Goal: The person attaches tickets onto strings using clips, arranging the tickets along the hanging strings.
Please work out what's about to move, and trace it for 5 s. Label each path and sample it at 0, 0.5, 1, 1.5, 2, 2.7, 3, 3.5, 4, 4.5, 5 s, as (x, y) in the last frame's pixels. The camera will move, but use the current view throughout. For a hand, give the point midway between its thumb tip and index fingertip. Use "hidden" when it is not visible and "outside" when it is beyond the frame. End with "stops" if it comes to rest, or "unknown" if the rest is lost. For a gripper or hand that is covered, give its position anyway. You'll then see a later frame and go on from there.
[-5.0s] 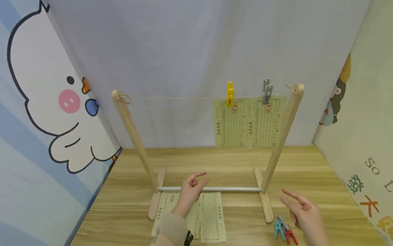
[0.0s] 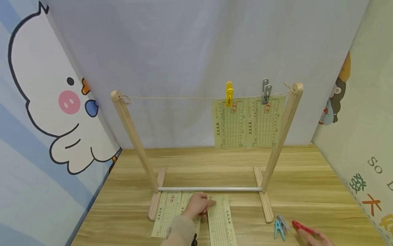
yellow paper ticket: (222, 221) (221, 215) (219, 204) (216, 196) (212, 186) (206, 178) (205, 172) (201, 157) (200, 147) (197, 134) (198, 127)
red clothespin: hidden hidden hidden (294, 200) (283, 198) (271, 186) (265, 178) (259, 162) (252, 143) (239, 125) (222, 103)
left hand: (209, 197) (208, 191) (210, 185) (207, 180) (203, 173) (197, 164) (195, 157) (192, 144) (188, 132) (188, 118) (188, 112)

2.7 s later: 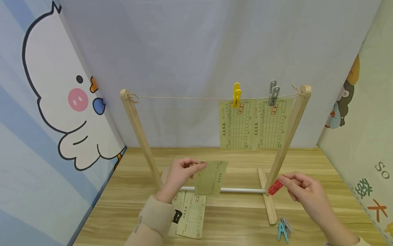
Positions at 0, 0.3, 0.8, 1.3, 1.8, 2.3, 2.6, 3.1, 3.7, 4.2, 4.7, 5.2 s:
yellow paper ticket: (210, 178) (209, 172) (206, 157) (205, 147) (203, 134) (204, 127) stops
red clothespin: (276, 187) (270, 179) (265, 163) (258, 144) (245, 126) (230, 104) (218, 94) (206, 91) (203, 97) stops
left hand: (201, 164) (200, 157) (197, 144) (194, 132) (194, 118) (194, 111) (195, 109) (194, 108) (194, 107) (194, 107) (192, 107) (187, 114)
right hand: (272, 175) (267, 168) (261, 154) (255, 135) (240, 118) (223, 98) (211, 88) (197, 87) (194, 95) (195, 95) (201, 89) (229, 108)

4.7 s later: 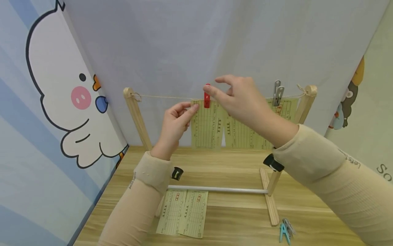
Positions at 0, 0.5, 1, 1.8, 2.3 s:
left hand: (195, 107) (189, 113) (182, 130) (185, 157) (185, 170)
right hand: (205, 88) (233, 107) (255, 132) (267, 162) (271, 181)

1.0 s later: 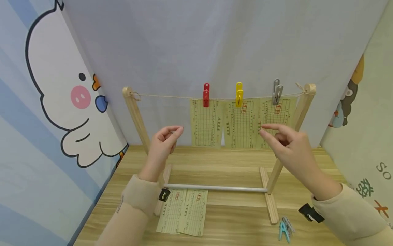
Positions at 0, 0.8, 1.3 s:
left hand: (181, 129) (185, 156) (185, 169)
right hand: (254, 130) (266, 160) (271, 180)

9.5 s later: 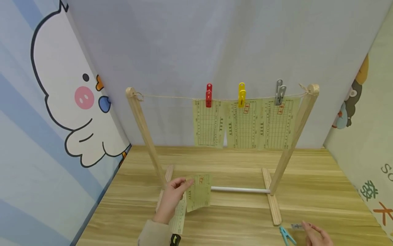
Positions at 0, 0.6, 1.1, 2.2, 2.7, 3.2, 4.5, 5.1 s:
yellow paper ticket with red stamp: (198, 192) (194, 189) (191, 184) (185, 174) (182, 165) (182, 149) (181, 124) (180, 123)
gray clothespin: (298, 226) (289, 215) (283, 208) (273, 190) (269, 176) (258, 156) (202, 100) (182, 91)
left hand: (190, 179) (185, 172) (182, 166) (174, 157) (171, 147) (171, 132) (168, 107) (168, 106)
right hand: (299, 217) (289, 204) (283, 198) (273, 180) (269, 167) (256, 148) (196, 95) (172, 87)

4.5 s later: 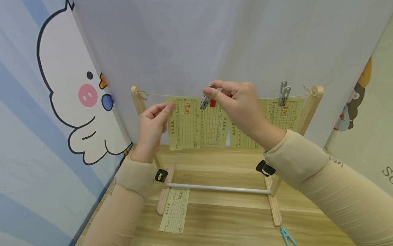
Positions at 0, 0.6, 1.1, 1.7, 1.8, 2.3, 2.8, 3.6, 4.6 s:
gray clothespin: (206, 100) (186, 90) (181, 94) stops
left hand: (172, 106) (172, 105) (171, 105) (171, 106) (171, 106) (168, 110) (167, 128) (168, 152) (171, 175)
right hand: (201, 95) (177, 86) (173, 90) (170, 93) (172, 91) (189, 105) (210, 130) (238, 154) (265, 176)

